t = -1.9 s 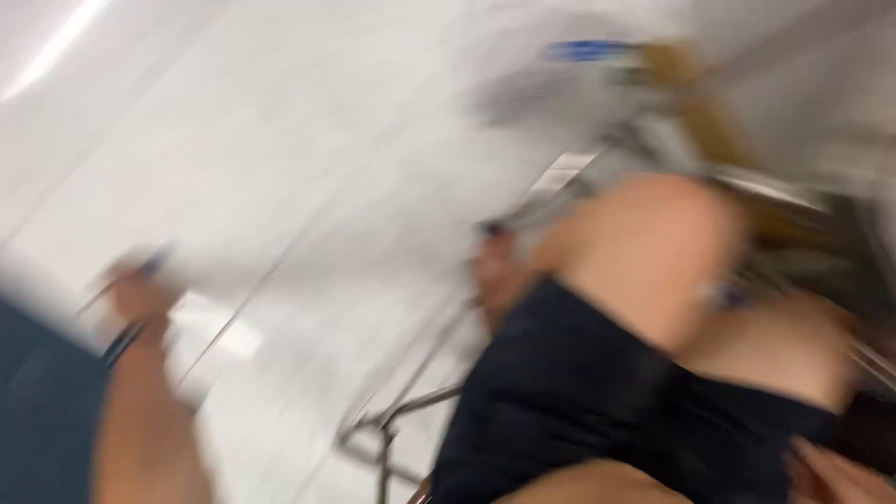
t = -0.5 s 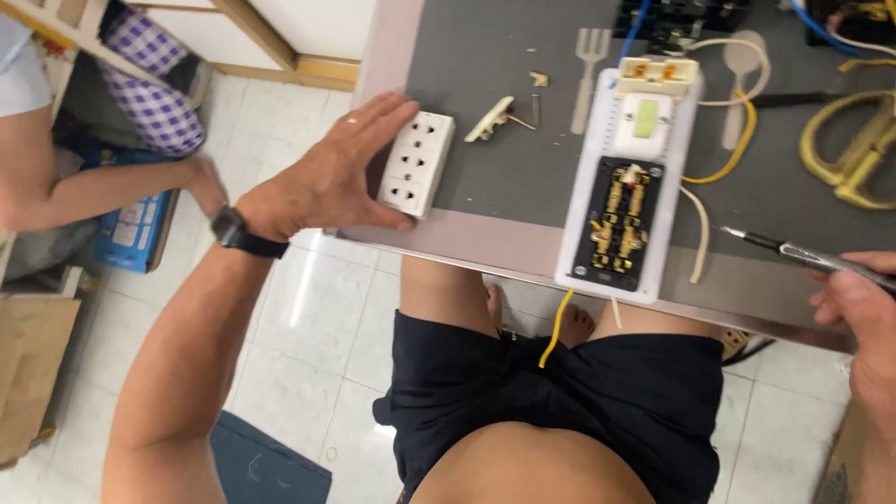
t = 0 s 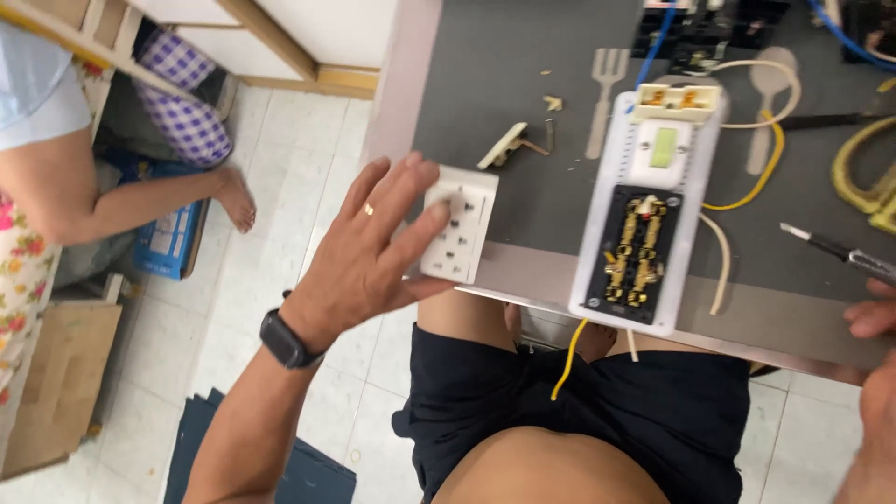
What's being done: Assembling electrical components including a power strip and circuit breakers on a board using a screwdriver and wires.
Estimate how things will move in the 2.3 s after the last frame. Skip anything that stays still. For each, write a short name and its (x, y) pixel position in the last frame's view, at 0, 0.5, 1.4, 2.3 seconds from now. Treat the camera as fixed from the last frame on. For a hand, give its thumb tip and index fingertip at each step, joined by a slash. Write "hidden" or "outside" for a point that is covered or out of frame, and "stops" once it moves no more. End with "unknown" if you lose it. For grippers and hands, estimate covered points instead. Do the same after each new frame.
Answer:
precision screwdriver with blue cap: (861, 260) (894, 284) outside outside
white three-outlet socket cover: (456, 224) (618, 243) (666, 244) (657, 244)
left hand: (467, 282)/(446, 204) (603, 333)/(626, 194) (653, 329)/(678, 203) (619, 310)/(674, 204)
right hand: (881, 331)/(855, 318) outside outside outside

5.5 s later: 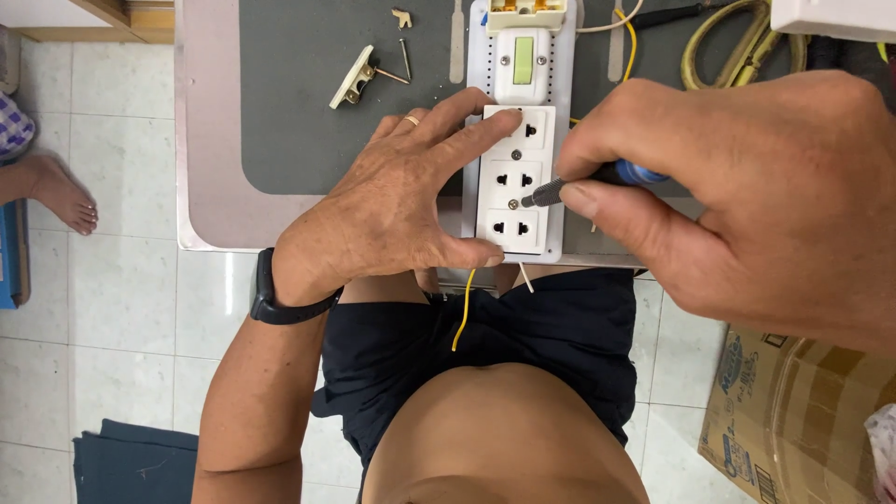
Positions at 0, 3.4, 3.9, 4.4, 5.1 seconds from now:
precision screwdriver with blue cap: (588, 183) (583, 196) (713, 144) (701, 159) (703, 160)
small cream fuse cover: (353, 77) (353, 77) (362, 80) (401, 40) (536, 17)
left hand: (490, 259)/(514, 121) (500, 262)/(506, 130) (354, 88)/(348, 70) (414, 57)/(408, 19) (536, 21)/outside
right hand: (674, 158)/(689, 150) (653, 180)/(692, 133) (755, 149)/(756, 149) (738, 162)/(743, 160) (735, 160)/(735, 158)

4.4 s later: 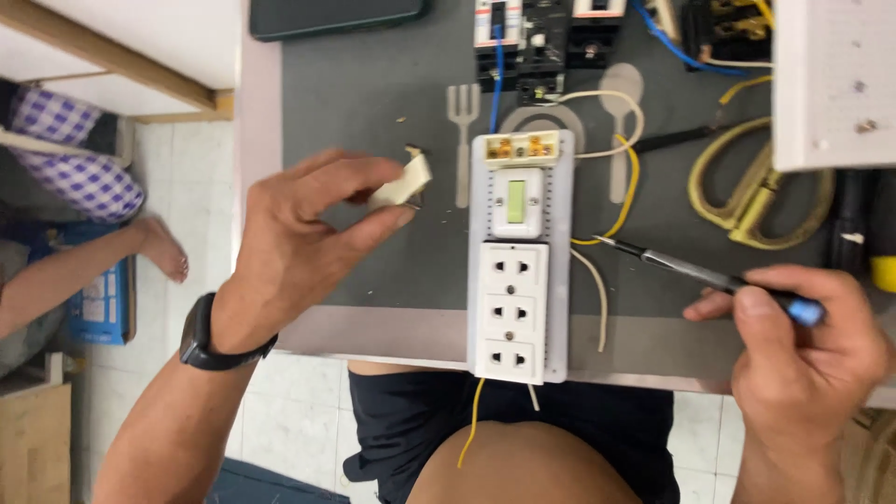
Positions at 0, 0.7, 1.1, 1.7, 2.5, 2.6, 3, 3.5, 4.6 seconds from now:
white three-outlet socket cover: (510, 312) (510, 312) (510, 312) (510, 312) (302, 349) (241, 313) (247, 252) (260, 266) (260, 266)
white switchboard with green switch and wires: (518, 256) (518, 256) (518, 256) (518, 256) (355, 265) (277, 235) (271, 221) (284, 229) (284, 229)
small cream fuse cover: (402, 183) (533, 150) (530, 149) (537, 148) (321, 112) (207, 96) (236, 125) (243, 129) (243, 129)
small brass contact piece: (413, 148) (413, 148) (413, 148) (413, 148) (413, 148) (413, 148) (413, 148) hidden (439, 78)
left hand: (407, 212)/(398, 186) (518, 171)/(527, 144) (514, 171)/(525, 142) (492, 172)/(524, 145) (334, 374)/(295, 272) (271, 347)/(208, 257) (276, 274)/(225, 222) (391, 180)/(431, 154) (407, 127)/(397, 134)
right hand: (750, 286)/(757, 281) (741, 289)/(744, 285) (733, 290)/(738, 286) (740, 282)/(744, 278) (747, 284)/(747, 278) (744, 283)/(743, 280) (741, 283)/(740, 282) (746, 286)/(747, 282) (745, 291)/(748, 280)

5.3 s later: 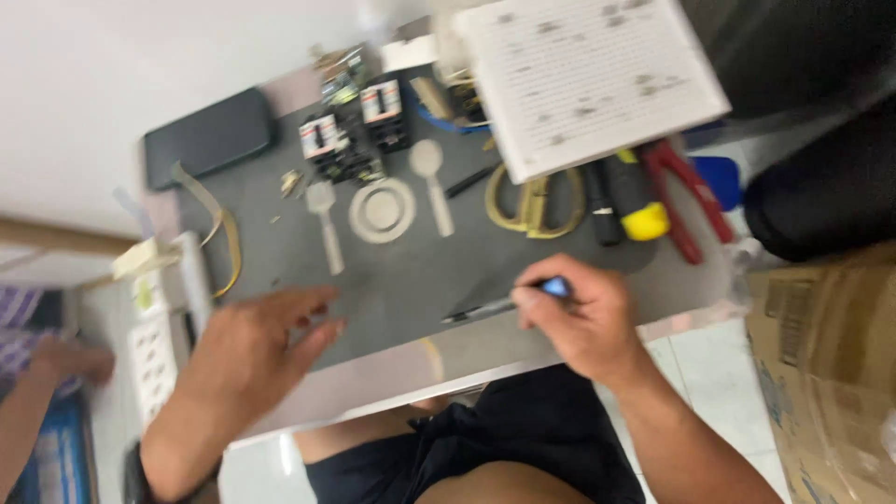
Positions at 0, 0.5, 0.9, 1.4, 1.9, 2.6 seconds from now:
precision screwdriver with blue cap: (507, 302) (515, 308) (874, 65) (737, 177) (715, 110) (587, 297)
large white perforated board: (591, 77) (591, 77) (591, 76) (588, 94) (569, 177) (571, 172)
narrow off-white perforated board: (451, 42) (451, 42) (451, 42) (451, 42) (451, 42) outside
left hand: (333, 322)/(330, 294) (459, 180)/(409, 225) (516, 77)/(500, 90) (503, 141)/(497, 157) (443, 125)/(430, 114) (314, 97)/outside
right hand: (519, 290)/(519, 291) (525, 307)/(538, 309) (821, 120)/(832, 69) (771, 45)/(763, 28) (736, 146)/(747, 124) (607, 329)/(612, 300)

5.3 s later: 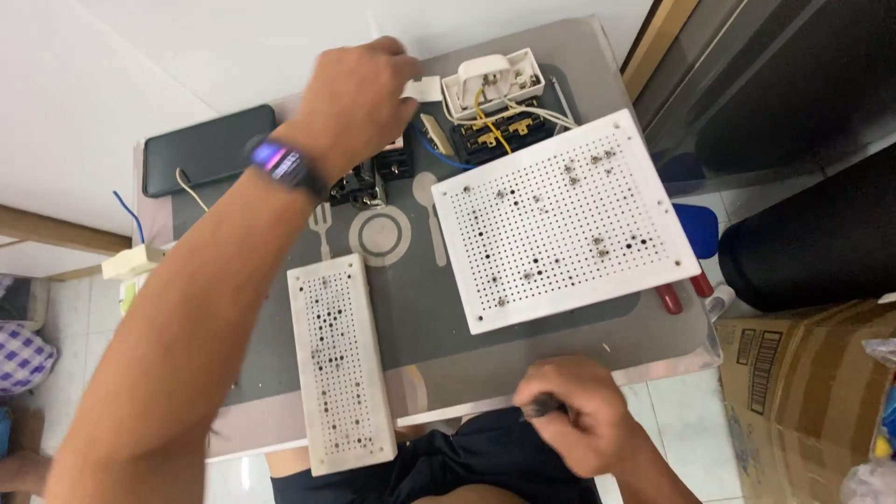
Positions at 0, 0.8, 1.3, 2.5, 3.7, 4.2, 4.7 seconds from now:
precision screwdriver with blue cap: (543, 406) (570, 391) (417, 351) (326, 443) (211, 434) (319, 390) (281, 434)
white fuse holder with blue and white wires: (420, 90) (338, 67) (185, 387) (184, 412) (224, 364) (184, 385) (191, 403)
left hand: (404, 96)/(398, 88) (336, 111)/(326, 63) (245, 328)/(210, 318) (235, 397)/(218, 361) (232, 349)/(234, 332) (231, 373)/(199, 338) (229, 381)/(200, 359)
right hand: (537, 401)/(536, 414) (543, 396)/(535, 391) (379, 341)/(392, 266) (326, 439)/(335, 428) (258, 442)/(288, 466) (382, 435)/(325, 412) (274, 436)/(299, 455)

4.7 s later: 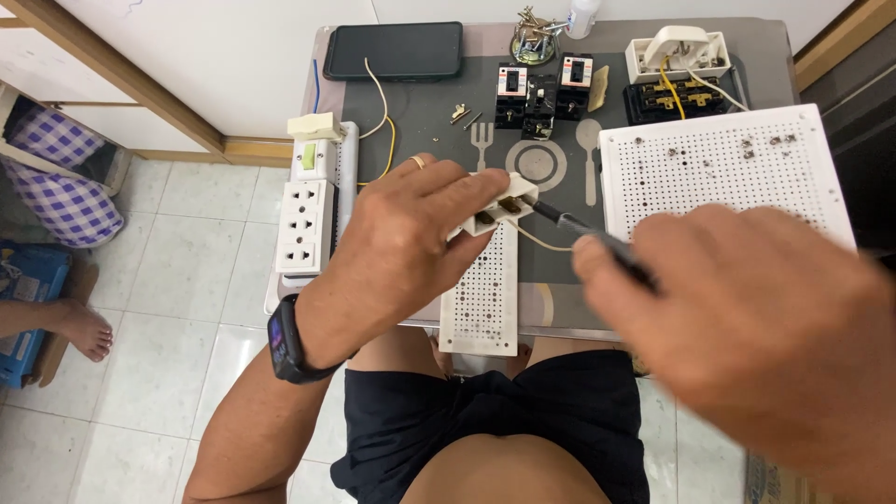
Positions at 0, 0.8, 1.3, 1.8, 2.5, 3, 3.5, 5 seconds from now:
precision screwdriver with blue cap: (595, 241) (566, 276) (560, 259) (569, 258) (555, 270) (530, 265) (531, 272) (558, 225)
white fuse holder with blue and white wires: (500, 206) (455, 195) (476, 205) (484, 201) (475, 188) (476, 191) (475, 184) (532, 236)
left hand: (483, 217)/(502, 178) (437, 180)/(463, 202) (457, 189)/(492, 230) (473, 191)/(500, 211) (465, 181)/(489, 179) (461, 179)/(497, 190) (477, 190)/(485, 162) (439, 223)/(450, 199)
right hand: (592, 239)/(603, 263) (574, 280)/(583, 265) (563, 262)/(575, 249) (575, 267)/(584, 254) (564, 275)/(568, 268) (541, 272)/(543, 273) (536, 279)/(540, 273) (568, 214)/(562, 190)

